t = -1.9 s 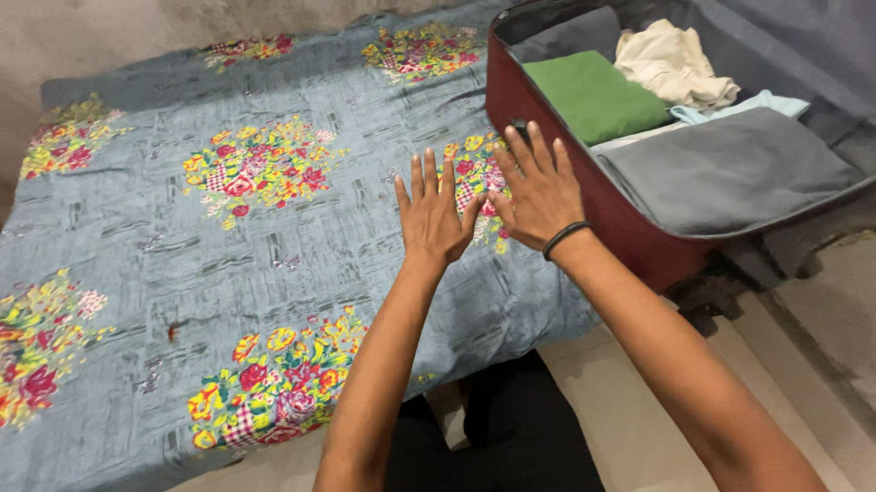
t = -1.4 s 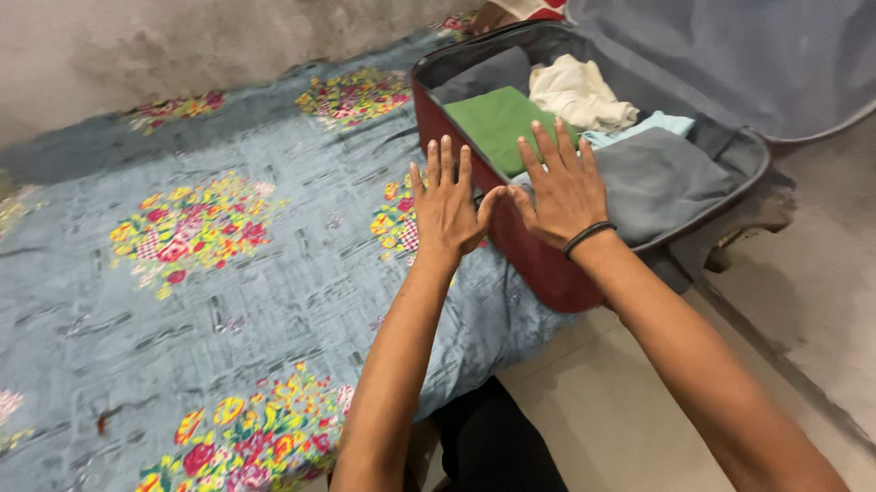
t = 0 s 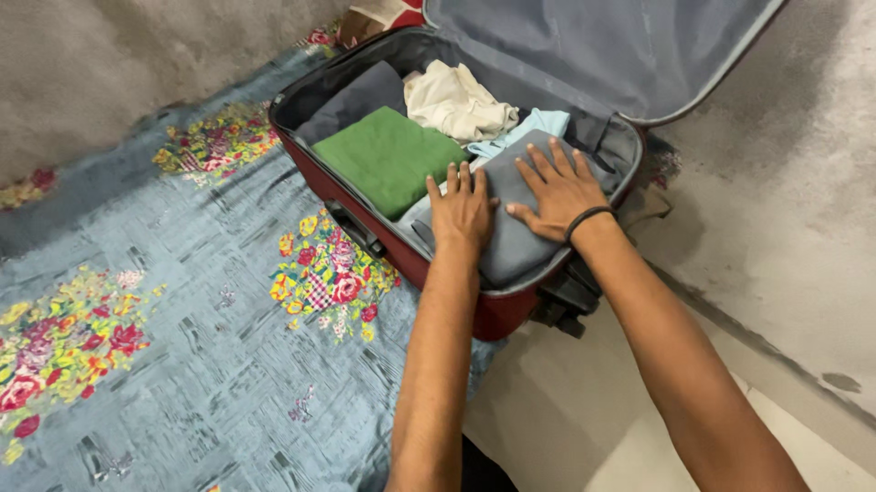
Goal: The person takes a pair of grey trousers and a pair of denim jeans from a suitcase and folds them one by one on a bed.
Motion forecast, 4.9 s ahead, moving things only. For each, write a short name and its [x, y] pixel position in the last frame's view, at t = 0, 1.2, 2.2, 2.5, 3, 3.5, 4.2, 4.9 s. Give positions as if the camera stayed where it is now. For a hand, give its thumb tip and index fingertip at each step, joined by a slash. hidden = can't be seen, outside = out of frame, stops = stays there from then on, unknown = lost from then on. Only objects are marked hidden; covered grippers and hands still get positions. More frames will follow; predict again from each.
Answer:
grey trousers: [527, 212] [517, 211] [385, 224] [305, 320] outside [253, 459] [252, 435] [260, 429]
left hand: [495, 200]/[478, 166] [497, 212]/[463, 195] [338, 196]/[327, 195] [282, 273]/[280, 259] outside/[124, 456] outside [248, 438]/[216, 435] [248, 436]/[208, 441]
right hand: [511, 208]/[521, 158] [511, 215]/[518, 161] [487, 173]/[454, 158] [392, 221]/[366, 202] [129, 419]/[135, 343] [296, 398]/[302, 347] [265, 436]/[261, 379] [266, 433]/[270, 374]

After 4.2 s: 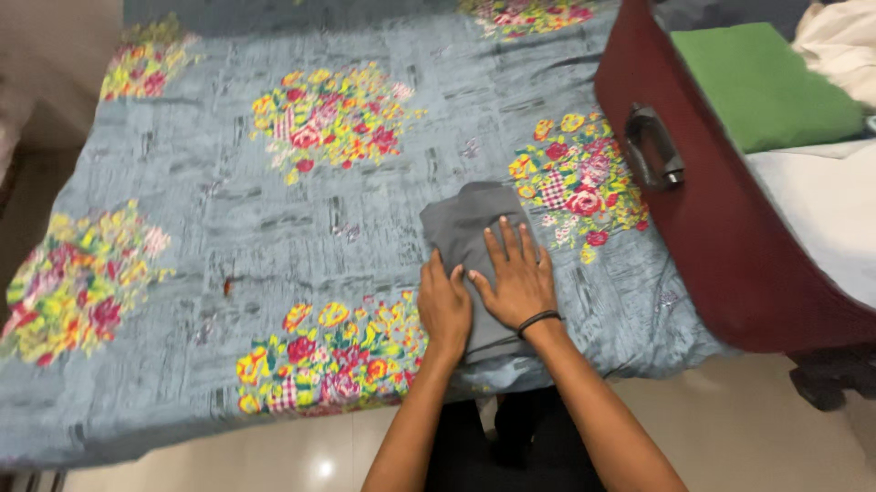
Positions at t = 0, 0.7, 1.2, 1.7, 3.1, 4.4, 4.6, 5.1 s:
left hand: [457, 268]/[434, 250] [456, 266]/[424, 251] [459, 276]/[430, 262] [460, 276]/[433, 262] [466, 274]/[426, 268] [382, 283]/[354, 270] [387, 284]/[356, 294] [396, 316]/[373, 319]
right hand: [472, 274]/[489, 228] [474, 272]/[500, 228] [472, 274]/[495, 230] [478, 280]/[484, 250] [512, 297]/[516, 267] [554, 274]/[574, 246] [478, 284]/[480, 250] [471, 288]/[475, 254]

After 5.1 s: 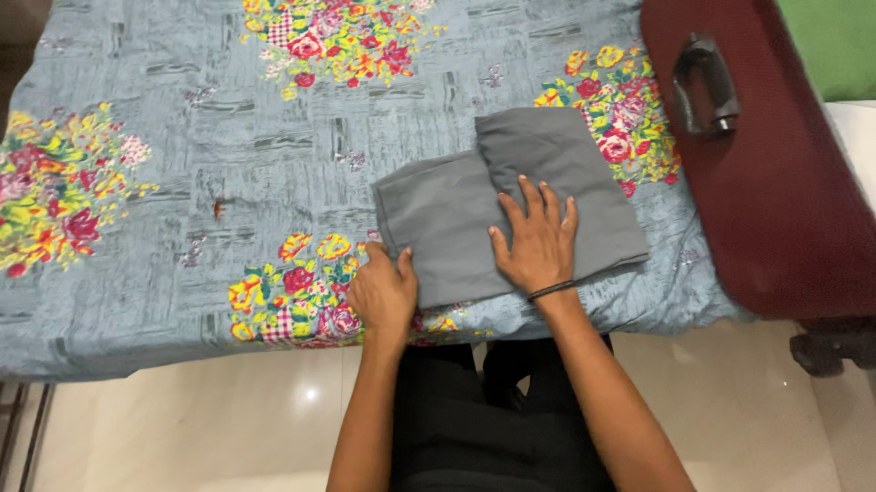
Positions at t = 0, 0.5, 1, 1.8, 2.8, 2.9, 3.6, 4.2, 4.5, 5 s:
grey trousers: [504, 212] [504, 204] [501, 208] [506, 211] [454, 210] [450, 212] [428, 239] stops
left hand: [407, 254]/[381, 255] [503, 225]/[483, 189] [442, 206]/[402, 171] [462, 222]/[425, 199] [307, 207]/[286, 198] [285, 202]/[256, 191] [477, 217]/[457, 183] [471, 227]/[450, 192] [472, 228]/[452, 193] [467, 230]/[442, 189]
right hand: [493, 232]/[502, 195] [508, 227]/[503, 195] [514, 232]/[503, 196] [528, 262]/[554, 218] [592, 222]/[585, 189] [606, 221]/[594, 189] [481, 274]/[490, 216] [491, 282]/[509, 230] [499, 281]/[506, 236] [555, 240]/[558, 214]

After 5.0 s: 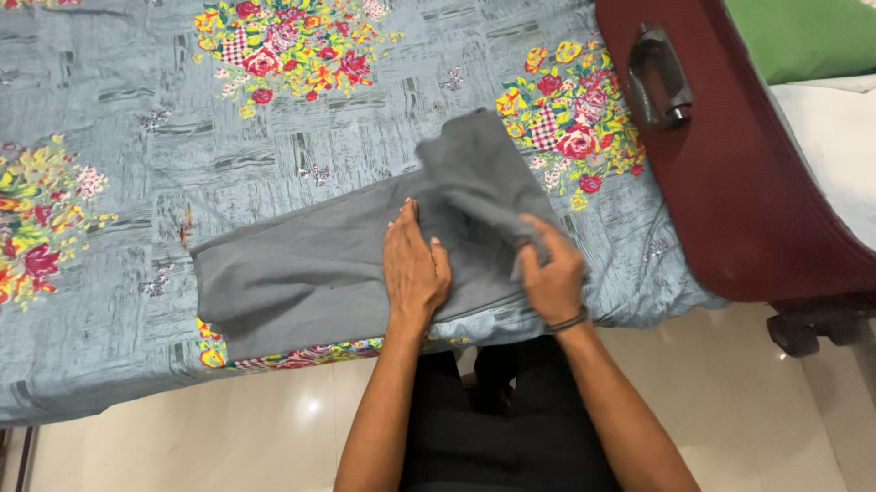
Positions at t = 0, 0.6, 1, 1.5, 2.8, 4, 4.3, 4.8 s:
grey trousers: [397, 253] [443, 232] [446, 235] [446, 235] [447, 237] [398, 260] stops
left hand: [435, 241]/[406, 201] [442, 239]/[415, 204] [442, 239]/[423, 212] [446, 236]/[425, 207] [403, 195]/[394, 203] [383, 213]/[375, 206] [389, 214]/[384, 211] [397, 214]/[390, 212]
right hand: [524, 244]/[525, 218] [617, 208]/[608, 184] [520, 237]/[521, 215] [523, 236]/[523, 219] [488, 277]/[494, 264] [443, 303]/[442, 252] [460, 279]/[452, 245] [525, 228]/[532, 229]

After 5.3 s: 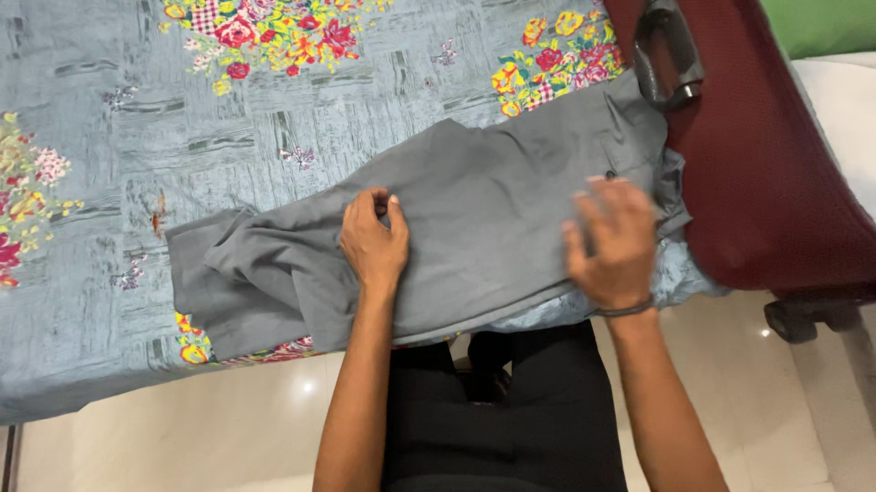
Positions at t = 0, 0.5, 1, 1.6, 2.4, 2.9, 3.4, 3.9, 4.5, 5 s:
grey trousers: [431, 230] [433, 234] [418, 246] [410, 247] [406, 252] [395, 253] [405, 251] [411, 242] [402, 235] [398, 232]
left hand: [392, 200]/[383, 195] [390, 203]/[383, 197] [380, 198]/[373, 194] [395, 194]/[379, 185] [400, 186]/[366, 171] [552, 284]/[533, 256] [506, 189]/[495, 193] [401, 90]/[366, 65] [495, 172]/[485, 126] [491, 177]/[492, 155]
right hand: [570, 225]/[580, 197] [513, 301]/[508, 272] [463, 284]/[441, 289] [480, 260]/[494, 206] [525, 231]/[534, 204] [621, 258]/[638, 235] [574, 259]/[577, 251] [533, 240]/[539, 231] [529, 239]/[539, 226] [515, 161]/[534, 139]

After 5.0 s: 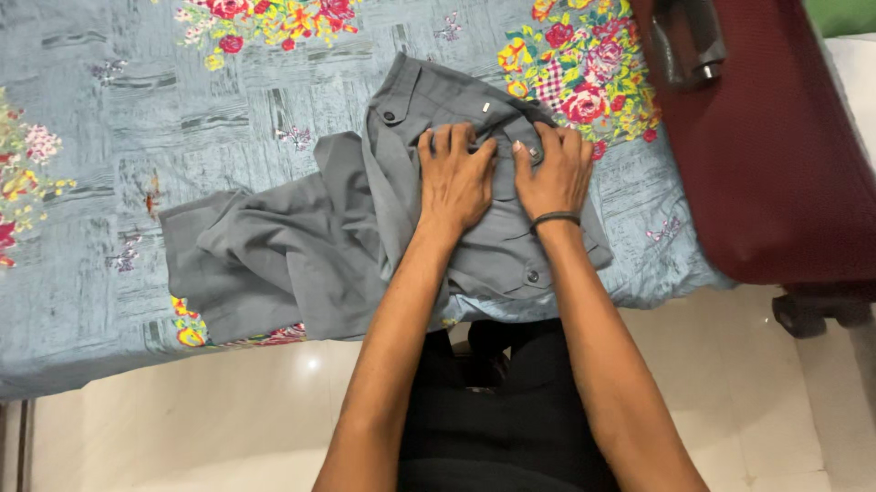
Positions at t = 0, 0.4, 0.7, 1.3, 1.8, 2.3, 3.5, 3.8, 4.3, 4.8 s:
left hand: [493, 164]/[495, 141] [503, 171]/[513, 147] [498, 134]/[498, 124] [487, 150]/[485, 143] [486, 145]/[483, 140] [454, 126]/[453, 128] [480, 158]/[483, 138] [495, 162]/[488, 150] [493, 158]/[486, 150] [481, 145]/[475, 144]
right hand: [518, 147]/[539, 125] [522, 157]/[526, 151] [528, 157]/[520, 154] [497, 161]/[507, 159] [504, 166]/[505, 162] [509, 152]/[519, 151] [517, 170]/[510, 157] [517, 168]/[514, 161] [503, 160]/[518, 151] [499, 170]/[495, 154]

